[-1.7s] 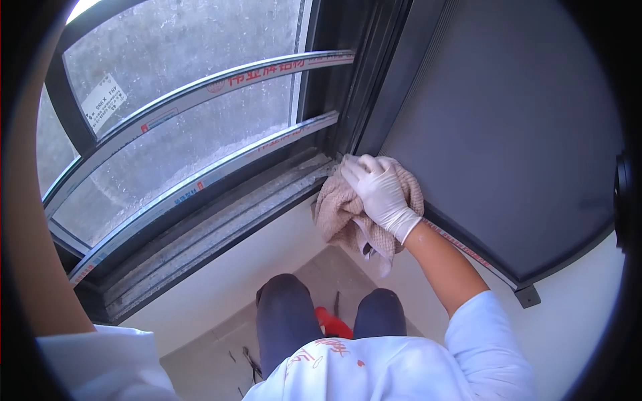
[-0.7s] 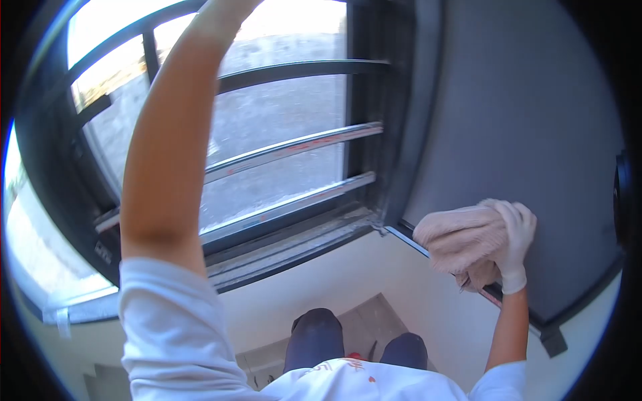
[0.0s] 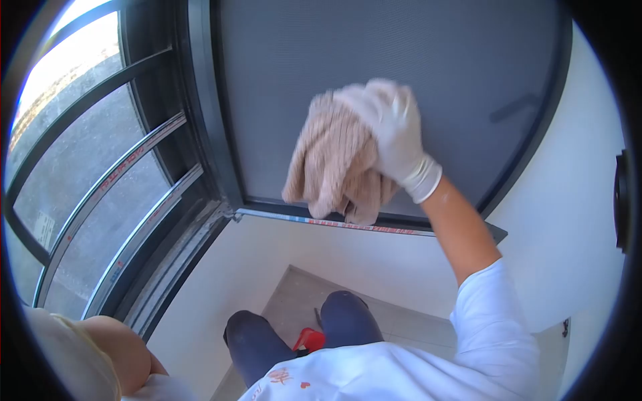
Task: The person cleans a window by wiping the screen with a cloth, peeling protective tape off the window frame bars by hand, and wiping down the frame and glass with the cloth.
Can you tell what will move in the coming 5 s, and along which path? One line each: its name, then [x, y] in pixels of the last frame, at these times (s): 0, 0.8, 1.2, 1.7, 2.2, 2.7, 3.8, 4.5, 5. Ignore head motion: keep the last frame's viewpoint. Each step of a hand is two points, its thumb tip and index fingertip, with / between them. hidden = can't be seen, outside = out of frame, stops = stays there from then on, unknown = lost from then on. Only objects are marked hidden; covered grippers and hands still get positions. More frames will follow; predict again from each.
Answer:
beige cleaning cloth: [336, 160] outside [323, 6] [320, 25] [327, 42] [311, 177] [308, 224] stops
dark framed mesh window screen: [386, 75] [409, 17] [393, 33] [379, 58] [390, 60] [376, 91] [359, 82] stops
printed protective tape strip: [336, 224] [336, 224] [336, 224] [336, 224] [336, 224] [336, 224] [394, 230] stops
right hand: [345, 131]/[345, 94] outside outside outside outside [314, 154]/[306, 137] [312, 213]/[302, 200] stops

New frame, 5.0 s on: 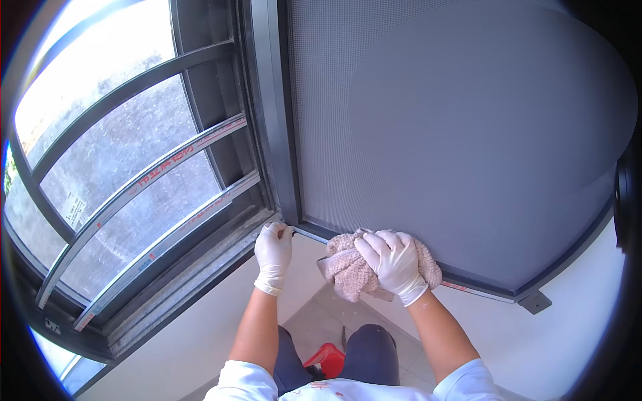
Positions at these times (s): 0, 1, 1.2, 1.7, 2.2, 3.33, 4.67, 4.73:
beige cleaning cloth: [361, 266] [413, 241] [436, 217] [486, 152] [492, 167] [512, 162] [498, 173] [507, 167]
dark framed mesh window screen: [446, 115] [446, 116] [427, 125] [440, 149] [433, 152] [447, 156] [437, 167] [453, 163]
printed protective tape strip: [446, 284] [383, 268] [407, 290] [411, 333] [421, 337] hidden hidden hidden
left hand: [291, 229]/[284, 230] [333, 346]/[329, 345] [339, 367]/[336, 365] [290, 384]/[288, 381] [285, 380]/[282, 379] [483, 305]/[480, 300] [439, 331]/[457, 313] [439, 319]/[460, 302]
right hand: [368, 255]/[360, 239] [461, 213]/[491, 167] [547, 129]/[564, 98] [541, 119]/[564, 101] [543, 122]/[568, 104] [554, 128]/[573, 124] [546, 125]/[562, 117] [542, 134]/[556, 120]

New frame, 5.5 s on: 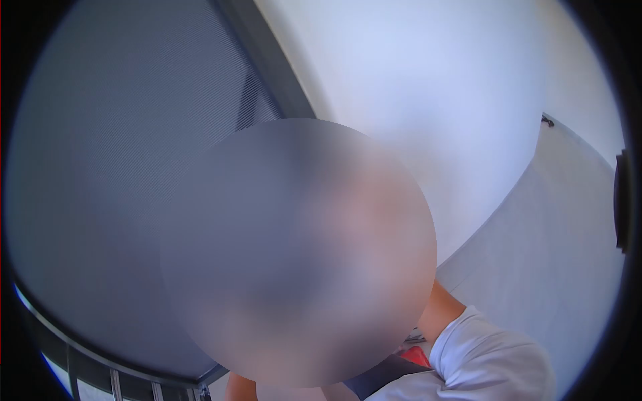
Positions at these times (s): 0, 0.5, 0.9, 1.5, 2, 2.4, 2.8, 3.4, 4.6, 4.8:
beige cleaning cloth: hidden hidden hidden [342, 289] [318, 319] [307, 318] [244, 373] [234, 381] [233, 387] [242, 378]
dark framed mesh window screen: [135, 160] [166, 166] [167, 178] [179, 183] [170, 214] [151, 263] [140, 279] [128, 317] [119, 326] [120, 327]
left hand: [260, 318]/[220, 311] [259, 317]/[217, 312] [261, 315]/[218, 311] [261, 315]/[218, 312] [255, 317]/[220, 309] [212, 349]/[190, 344] [203, 364]/[188, 355] [216, 394]/[198, 384] [204, 393]/[206, 383] [219, 379]/[222, 371]
right hand: [391, 179]/[363, 169] [369, 260]/[372, 247] [352, 279]/[364, 257] [337, 287]/[334, 260] [289, 329]/[279, 318] [295, 329]/[280, 317] [242, 367]/[231, 357] [230, 378]/[216, 367] [229, 386]/[217, 381] [228, 388]/[214, 380]

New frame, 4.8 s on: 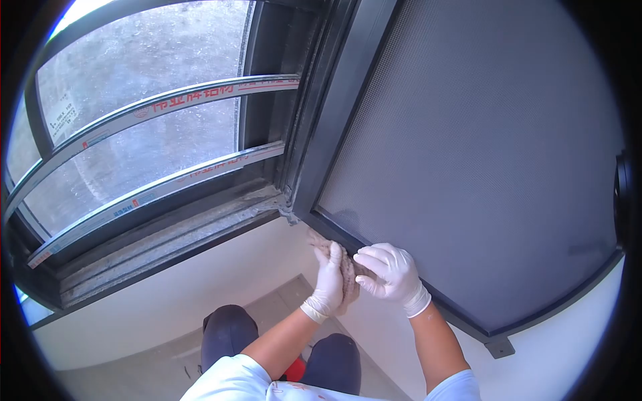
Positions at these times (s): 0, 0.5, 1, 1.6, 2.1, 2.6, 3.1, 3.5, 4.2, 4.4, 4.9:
beige cleaning cloth: [342, 271] [352, 323] [327, 251] [332, 272] [418, 325] [474, 358] [431, 361] [313, 263] [264, 276] [254, 270] [279, 252]
dark framed mesh window screen: [476, 150] [488, 156] [472, 185] [462, 190] [498, 210] [520, 225] [481, 181] [474, 162] [468, 159] [462, 157] [453, 164]
left hand: [333, 244]/[332, 239] [359, 279]/[351, 262] [320, 211]/[295, 209] [325, 215]/[325, 212] [419, 287]/[418, 284] [485, 343]/[484, 340] [440, 341]/[444, 333] [302, 223]/[297, 195] [244, 230]/[249, 219] [283, 210]/[280, 191] [285, 229]/[287, 204]
right hand: [356, 277]/[362, 257] [360, 286]/[366, 255] [589, 290]/[594, 293] [590, 284]/[590, 276] [590, 286]/[590, 281] [588, 285]/[586, 280] [588, 283]/[589, 282] [588, 282]/[589, 282] [584, 284]/[583, 284] [586, 281]/[586, 282] [585, 282]/[583, 278]

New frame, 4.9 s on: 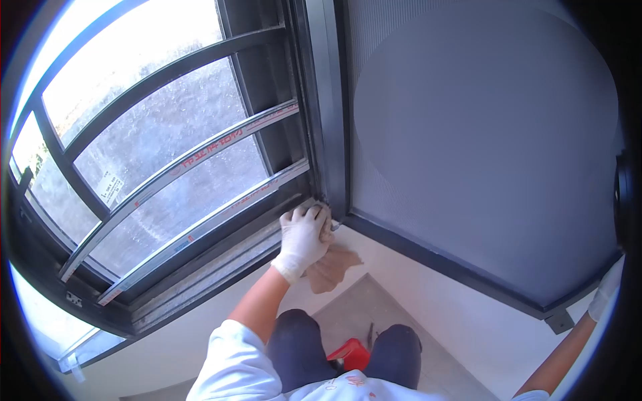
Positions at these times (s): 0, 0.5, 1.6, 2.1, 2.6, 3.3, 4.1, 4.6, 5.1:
beige cleaning cloth: [326, 259] [318, 265] [313, 282] [309, 288] [309, 278] [326, 252] [317, 259] [332, 260] [346, 265]
dark framed mesh window screen: [481, 135] [484, 120] [481, 107] [488, 114] [487, 123] [484, 115] [487, 113] [485, 125] [492, 132]
left hand: [329, 237]/[325, 214] [327, 240]/[326, 216] [347, 261]/[345, 234] [308, 241]/[302, 220] [300, 253]/[296, 226] [329, 241]/[326, 221] [317, 229]/[319, 216] [327, 254]/[329, 244] [326, 240]/[332, 229]

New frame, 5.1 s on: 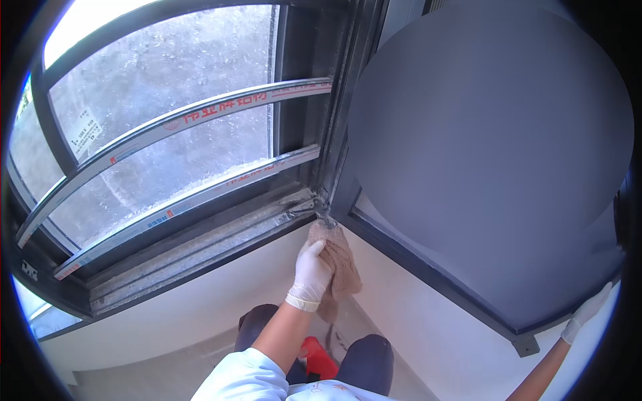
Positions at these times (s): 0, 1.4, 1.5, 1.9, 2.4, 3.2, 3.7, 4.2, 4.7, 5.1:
beige cleaning cloth: [338, 266] [317, 263] [318, 260] [317, 263] [312, 264] [311, 258] [319, 255] [280, 288] [219, 334] [279, 367]
dark framed mesh window screen: [492, 160] [487, 177] [486, 180] [486, 188] [495, 194] [493, 195] [505, 185] [491, 208] [381, 325] [381, 325]
left hand: [321, 236]/[327, 226] [317, 232]/[319, 214] [316, 233]/[321, 217] [310, 233]/[320, 217] [306, 232]/[311, 220] [314, 216]/[318, 206] [323, 235]/[331, 226] unknown

